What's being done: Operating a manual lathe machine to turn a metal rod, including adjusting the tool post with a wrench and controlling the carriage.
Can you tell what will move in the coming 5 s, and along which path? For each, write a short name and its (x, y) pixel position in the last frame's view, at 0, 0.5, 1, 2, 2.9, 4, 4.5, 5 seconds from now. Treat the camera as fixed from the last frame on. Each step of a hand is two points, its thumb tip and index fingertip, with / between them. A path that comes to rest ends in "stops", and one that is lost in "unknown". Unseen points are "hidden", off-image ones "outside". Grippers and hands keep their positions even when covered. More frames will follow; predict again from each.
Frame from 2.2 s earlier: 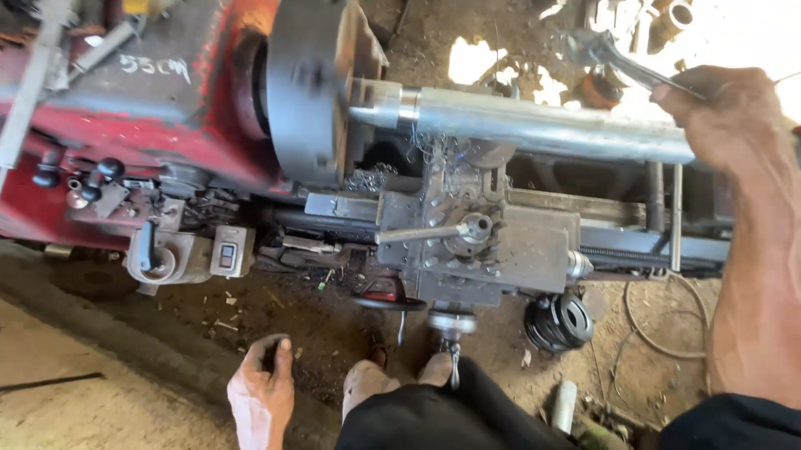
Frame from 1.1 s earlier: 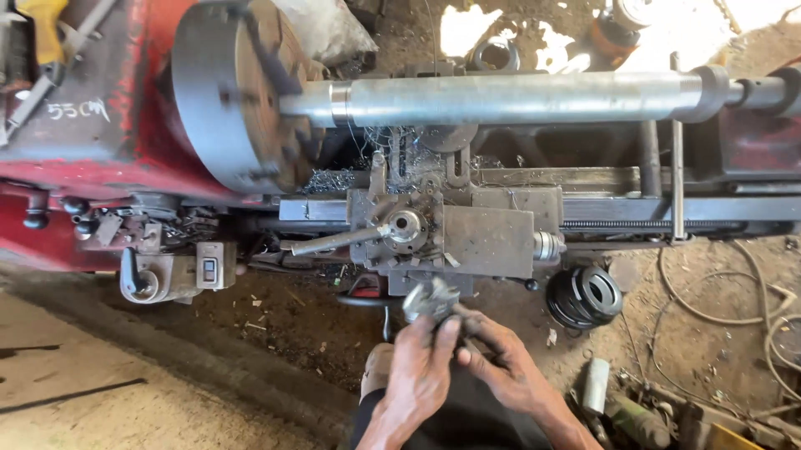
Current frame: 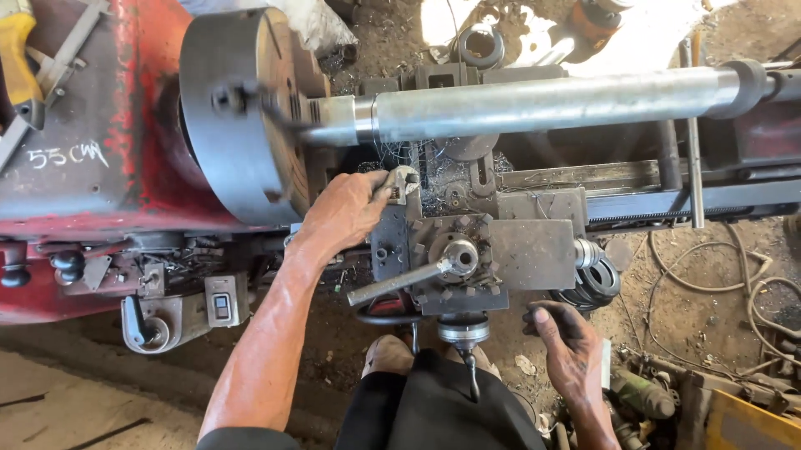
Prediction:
adjustable wrench: (386, 189) (385, 189) (376, 209) (367, 237) (352, 199) (380, 240) (394, 240) (385, 233)
left hand: (389, 190)/(391, 197) (385, 196)/(392, 185) (356, 213)/(336, 246) (369, 265)/(363, 258) (360, 207)/(362, 219) (377, 260)/(382, 263) (392, 277)/(375, 277) (388, 275)/(370, 264)
right hand: (543, 314)/(532, 307) (530, 327)/(525, 318) (406, 257)/(423, 266) (415, 192)/(427, 181) (416, 166)/(432, 165) (408, 159)/(420, 161) (527, 245)/(541, 221) (507, 244)/(510, 235)

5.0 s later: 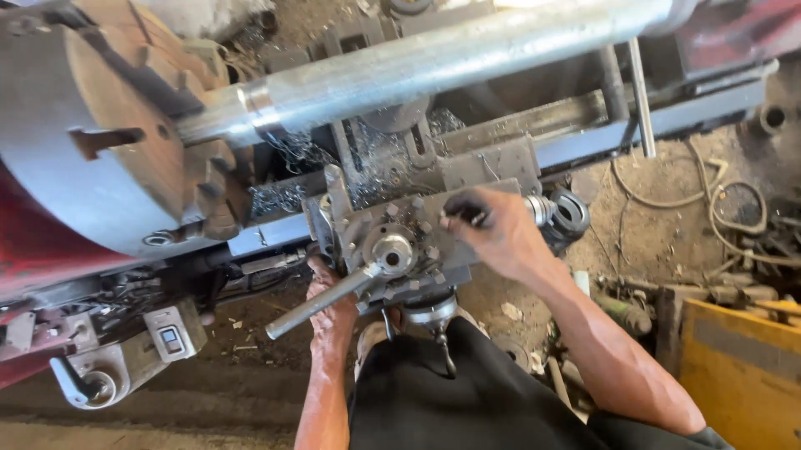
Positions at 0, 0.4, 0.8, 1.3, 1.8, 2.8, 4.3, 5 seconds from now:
adjustable wrench: (322, 234) (335, 237) (335, 236) (334, 237) (308, 233) (267, 211) (333, 146) (356, 127)
left hand: (334, 278)/(313, 270) (333, 275)/(315, 271) (339, 279)/(314, 265) (343, 272)/(321, 266) (307, 274)/(294, 257) (243, 244)/(234, 221) (341, 272)/(333, 301) (367, 286)/(330, 305)
right hand: (441, 230)/(443, 219) (337, 145)/(343, 137) (309, 157)/(316, 152) (306, 159)/(314, 163) (315, 157)/(320, 164) (341, 135)/(347, 146) (328, 150)/(327, 135) (371, 142)/(381, 97)

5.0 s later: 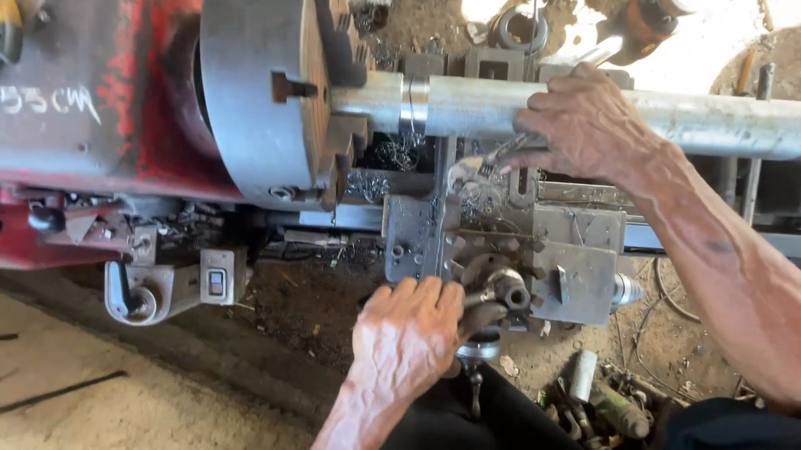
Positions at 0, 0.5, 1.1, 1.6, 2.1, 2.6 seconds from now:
adjustable wrench: (498, 156) (509, 154) (454, 145) (453, 154) (462, 157) (474, 171)
right hand: (510, 175)/(534, 137) (515, 163)/(538, 138) (470, 158)/(482, 132) (454, 163)/(455, 145) (467, 152)/(474, 188) (463, 168)/(467, 145)

